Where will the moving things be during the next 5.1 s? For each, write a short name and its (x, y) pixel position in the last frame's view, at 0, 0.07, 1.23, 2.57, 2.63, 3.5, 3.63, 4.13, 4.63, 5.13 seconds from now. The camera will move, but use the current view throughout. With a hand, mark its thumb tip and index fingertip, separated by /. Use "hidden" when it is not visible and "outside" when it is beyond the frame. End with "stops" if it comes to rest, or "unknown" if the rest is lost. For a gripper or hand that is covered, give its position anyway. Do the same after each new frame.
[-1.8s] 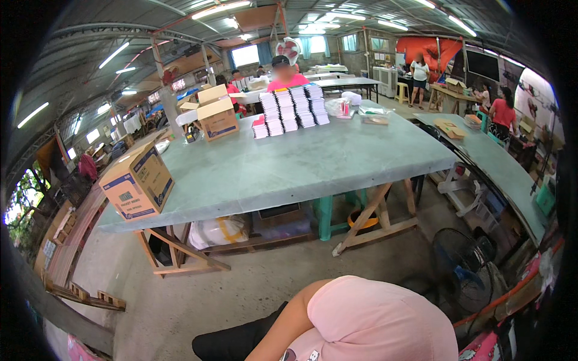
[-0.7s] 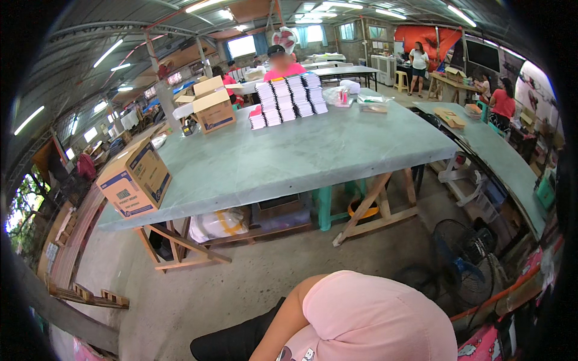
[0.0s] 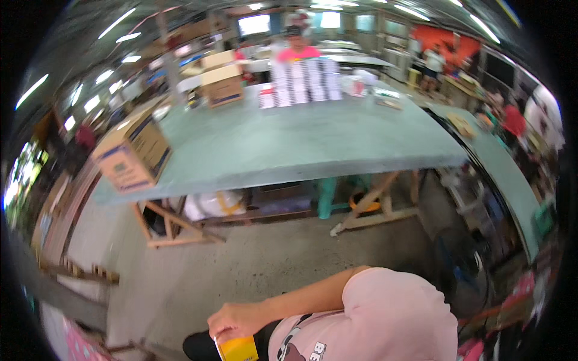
yellow notebook: (238, 348) outside (228, 358) outside outside outside outside outside outside outside
left hand: outside outside (220, 359)/(221, 360) outside outside outside outside outside outside outside
right hand: (222, 341)/(219, 337) (220, 356)/(216, 352) outside outside outside outside outside unknown

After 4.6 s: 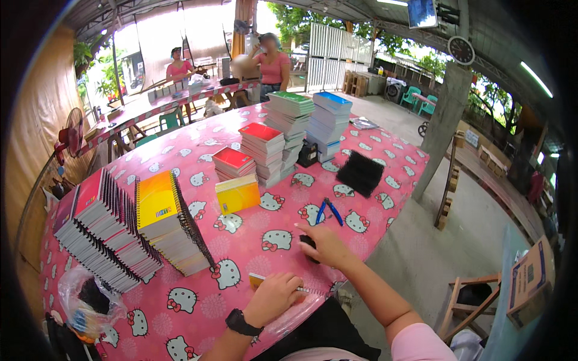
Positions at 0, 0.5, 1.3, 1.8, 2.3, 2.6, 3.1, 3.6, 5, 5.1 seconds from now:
yellow notebook: (274, 286) (276, 285) (282, 289) (282, 287) (294, 291) (294, 291) (283, 285) (249, 294) (150, 223) (139, 196)
black rubber pad: (308, 245) (303, 262) (311, 283) (294, 275) (284, 272) (278, 274) (300, 256) stops
black spiral coil: (312, 292) (313, 290) (300, 292) (300, 290) (298, 287) (299, 287) (281, 272) (251, 289) (160, 207) (154, 183)
left hand: (304, 295)/(298, 287) (307, 294)/(303, 284) (291, 294)/(283, 286) (283, 289)/(267, 267) (287, 293)/(274, 283) (288, 293)/(274, 283) (277, 279)/(270, 275) (249, 294)/(243, 289) (127, 165)/(131, 167) (137, 140)/(138, 142)
right hand: (300, 247)/(299, 228) (295, 273)/(299, 256) (321, 286)/(314, 282) (306, 279)/(305, 276) (298, 274)/(293, 269) (296, 275)/(288, 270) (283, 280)/(282, 261) (244, 298)/(248, 283) (288, 261)/(292, 233) (293, 265)/(297, 241)

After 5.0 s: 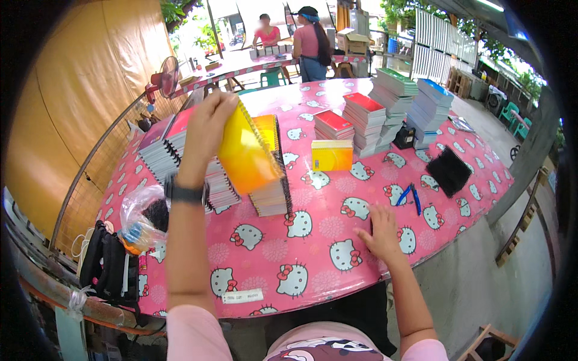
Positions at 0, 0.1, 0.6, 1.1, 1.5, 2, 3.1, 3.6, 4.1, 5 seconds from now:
yellow notebook: (246, 150) (238, 129) (255, 134) (250, 142) (257, 134) stops
yellow notebook: (331, 159) (331, 159) (331, 159) (331, 159) (331, 159) (330, 160) (344, 215) (347, 217) (350, 216) (348, 227)
black spiral coil: (259, 138) (255, 121) (270, 133) (264, 143) (278, 131) stops
black spiral coil: hidden hidden hidden hidden hidden hidden hidden hidden (416, 186) (375, 227)
left hand: (232, 100)/(234, 103) (242, 83)/(243, 86) (266, 109)/(255, 114) (271, 124)/(261, 119) (350, 129)/(347, 125) (326, 152)/(326, 147) (342, 217)/(348, 209) (342, 220)/(350, 211) (346, 219)/(353, 210) (356, 227)/(358, 222)
right hand: (357, 230)/(370, 205) (360, 237)/(372, 215) (364, 219)/(366, 201) (377, 207)/(380, 197) (379, 207)/(382, 198) (379, 208)/(380, 199) (431, 184)/(434, 174) (431, 185)/(434, 178) (419, 190)/(422, 186) (372, 232)/(373, 221)

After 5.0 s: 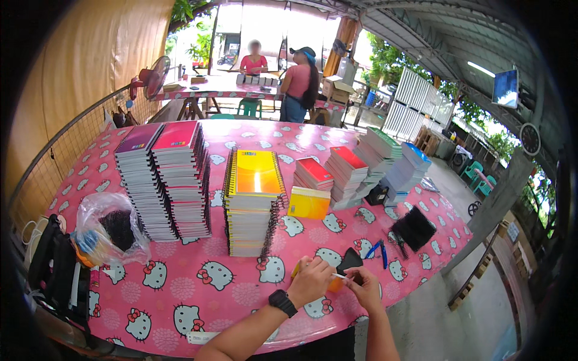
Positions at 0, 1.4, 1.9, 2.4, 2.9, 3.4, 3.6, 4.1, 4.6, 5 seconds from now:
yellow notebook: (321, 276) (320, 280) (319, 284) (319, 288) (320, 290) (319, 299) (323, 298) stops
black rubber pad: (350, 262) (350, 262) (350, 262) (344, 266) (355, 272) (361, 293) (352, 290) (346, 284) (339, 280) (327, 277)
black spiral coil: (347, 278) (352, 289) (352, 291) (354, 303) (353, 308) (350, 311) (349, 308) (341, 304) (336, 299) (334, 296)
left hand: (330, 277)/(333, 273) (340, 288)/(342, 284) (345, 296)/(349, 287) (343, 298)/(346, 291) (341, 300)/(343, 292) (327, 303)/(322, 296) (326, 297)/(326, 278) (319, 297)/(310, 280) stops
right hand: (343, 282)/(346, 272) (349, 296)/(349, 285) (354, 288)/(358, 266) (336, 280)/(341, 257) (348, 280)/(347, 266) (368, 301)/(354, 293) (355, 296)/(348, 289) (357, 296)/(344, 290) (345, 282)/(339, 277) (332, 282)/(328, 275)

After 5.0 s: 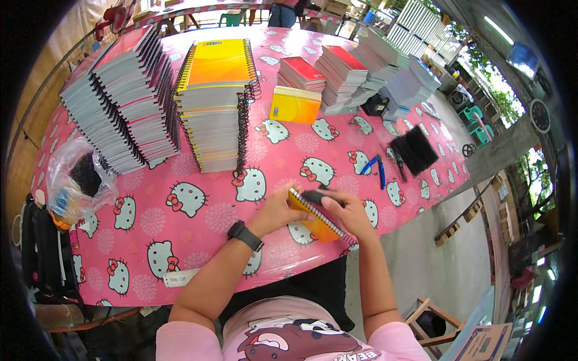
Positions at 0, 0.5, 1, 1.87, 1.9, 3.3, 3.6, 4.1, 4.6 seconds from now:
yellow notebook: (315, 217) (320, 217) (314, 213) (312, 211) (312, 211) (215, 60) (218, 60) (209, 61) (209, 61)
yellow notebook: (294, 108) (294, 108) (294, 108) (294, 108) (294, 108) hidden hidden (289, 110) (299, 159)
black rubber pad: (318, 197) (347, 193) (359, 193) stops
black spiral coil: (325, 219) (324, 210) (316, 196) (309, 194) (309, 195) (185, 65) (190, 63) (177, 64) (177, 64)
left hand: (307, 219)/(300, 200) (312, 215)/(305, 196) (309, 200)/(301, 189) (311, 198)/(302, 189) (312, 198)/(303, 189) (189, 68)/(186, 58) (188, 69)/(183, 58) (230, 213)/(223, 195) (279, 190)/(261, 161)
right hand: (324, 202)/(319, 194) (344, 195)/(359, 179) (312, 200)/(315, 183) (314, 199)/(312, 190) (313, 200)/(312, 190) (241, 34)/(228, 43) (239, 36)/(231, 39) (301, 108)/(302, 98) (320, 167)/(325, 158)

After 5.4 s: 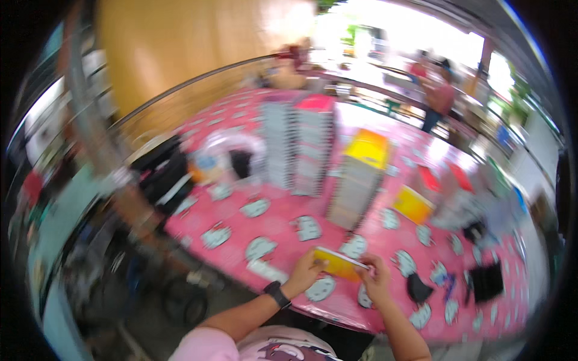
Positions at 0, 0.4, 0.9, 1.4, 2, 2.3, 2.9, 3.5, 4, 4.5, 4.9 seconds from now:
yellow notebook: (340, 264) (313, 270) (318, 273) (322, 270) (321, 266) (323, 259) (319, 265) (321, 263) (325, 263) stops
left hand: (327, 262)/(325, 255) (299, 260)/(299, 258) (303, 254)/(304, 258) (303, 261)/(302, 261) (301, 259)/(301, 258) (306, 262)/(299, 256) (303, 270)/(298, 263) stops
right hand: (358, 268)/(363, 258) (330, 264)/(330, 257) (334, 261)/(333, 255) (336, 257)/(333, 255) (333, 268)/(332, 258) (332, 270)/(332, 260) (328, 274)/(333, 252) (332, 274)/(334, 261) stops

